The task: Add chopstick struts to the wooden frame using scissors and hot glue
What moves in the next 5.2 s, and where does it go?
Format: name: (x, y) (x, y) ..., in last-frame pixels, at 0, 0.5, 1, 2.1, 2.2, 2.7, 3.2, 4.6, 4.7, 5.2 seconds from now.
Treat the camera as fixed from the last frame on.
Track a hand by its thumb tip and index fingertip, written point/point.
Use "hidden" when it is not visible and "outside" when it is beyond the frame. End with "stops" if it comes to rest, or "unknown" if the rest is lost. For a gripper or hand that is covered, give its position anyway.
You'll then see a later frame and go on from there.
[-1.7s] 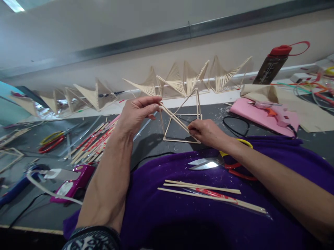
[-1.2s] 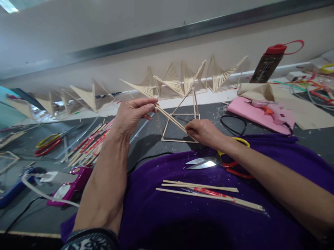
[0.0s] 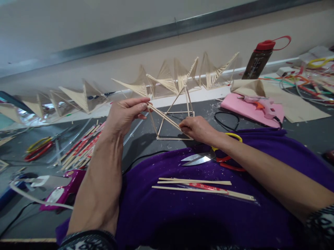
right hand: (184, 128)/(180, 130) (185, 129)/(182, 130) (185, 129)/(182, 131) (185, 130)/(182, 132) (185, 130)/(182, 131) (194, 114)/(190, 116) (191, 127)/(192, 129) (195, 132)/(196, 134) (193, 129)/(194, 132) (188, 134)/(185, 133)

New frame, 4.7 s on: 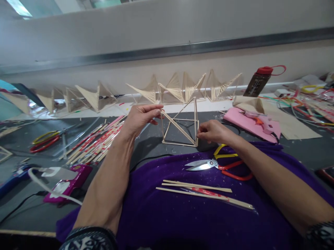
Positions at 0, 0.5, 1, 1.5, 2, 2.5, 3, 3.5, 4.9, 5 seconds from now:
wooden chopstick: (178, 126) (178, 125) (177, 124) (180, 115) (178, 123) (189, 99) (180, 111) (182, 117) stops
right hand: (199, 136)/(199, 139) (194, 140)/(190, 139) (193, 138)/(192, 142) (193, 134)/(193, 138) (193, 134)/(191, 137) (195, 126)/(195, 127) (193, 125)/(194, 131) (193, 129)/(193, 133) stops

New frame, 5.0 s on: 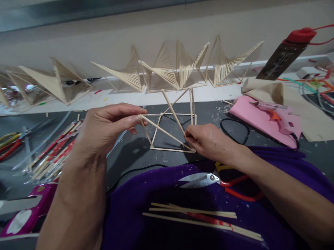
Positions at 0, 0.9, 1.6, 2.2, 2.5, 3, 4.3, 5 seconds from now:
wooden chopstick: (175, 117) (169, 121) (162, 127) (161, 127) (161, 128) (160, 128) stops
left hand: (142, 120)/(145, 112) (140, 122)/(142, 115) (138, 123)/(138, 107) (136, 125)/(137, 109) (136, 124)/(136, 111) (133, 123)/(132, 113) (136, 115)/(134, 112) (135, 118)/(134, 113)
right hand: (189, 138)/(191, 141) (189, 140)/(187, 143) (189, 142)/(183, 144) (189, 143)/(182, 145) (190, 144)/(182, 145) (190, 143)/(181, 145) (188, 140)/(186, 143) (184, 143)/(181, 146)

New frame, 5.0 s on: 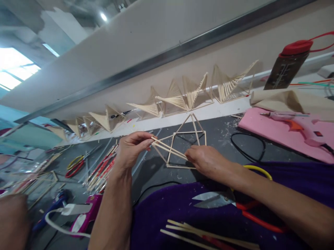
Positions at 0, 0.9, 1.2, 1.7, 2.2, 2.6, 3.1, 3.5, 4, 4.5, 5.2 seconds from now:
wooden chopstick: (171, 148) (171, 149) (171, 150) (172, 150) (171, 148) (173, 150) (172, 150) (172, 150) (172, 149) (162, 153) (146, 153)
left hand: (153, 141)/(152, 137) (154, 142)/(154, 137) (154, 143)/(154, 138) (155, 142)/(155, 139) (154, 141)/(155, 136) (154, 142)/(155, 138) (153, 142)/(155, 138) (153, 142)/(155, 138) (149, 141)/(151, 138) (123, 146)/(127, 142) (140, 159)/(150, 149)
right hand: (194, 159)/(192, 162) (195, 160)/(192, 163) (195, 160)/(192, 163) (193, 154)/(194, 159) (194, 159)/(196, 162) (194, 159)/(196, 162) (194, 158)/(196, 162) (194, 159)/(195, 162) (193, 158)/(196, 161) (192, 162)/(181, 150) (144, 165)/(156, 156)

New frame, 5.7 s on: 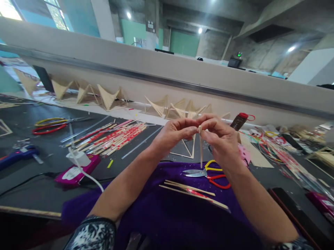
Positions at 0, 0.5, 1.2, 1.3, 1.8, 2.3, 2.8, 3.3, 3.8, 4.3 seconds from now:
wooden chopstick: (201, 148) (207, 166) (207, 166) (206, 169) (203, 165) (194, 157) (189, 151) (170, 154) (172, 149) hidden
scissors with red and yellow handles: (205, 174) (205, 174) (205, 174) (205, 174) (205, 174) (205, 174) (205, 172) (221, 149) (202, 158) (201, 163)
left hand: (198, 129)/(200, 124) (212, 140)/(212, 143) (216, 147)/(213, 151) (216, 148)/(213, 152) (213, 148)/(212, 149) (209, 145)/(207, 147) (202, 134)/(200, 136) (179, 140)/(177, 142) (183, 145)/(180, 146) (191, 156)/(191, 154)
right hand: (204, 131)/(202, 133) (213, 141)/(209, 143) (215, 148)/(215, 147) (215, 148)/(215, 147) (212, 148)/(212, 147) (214, 151)/(210, 147) (218, 177)/(208, 165) (220, 164)/(219, 145) (202, 175)/(201, 155) (200, 178)/(199, 158)

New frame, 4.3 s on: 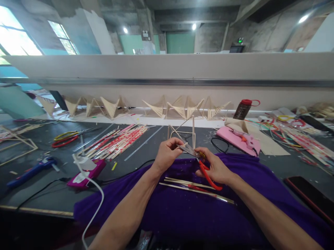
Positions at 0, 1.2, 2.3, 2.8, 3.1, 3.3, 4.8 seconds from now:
left hand: (184, 150)/(183, 149) (189, 154)/(189, 151) (191, 151)/(190, 149) stops

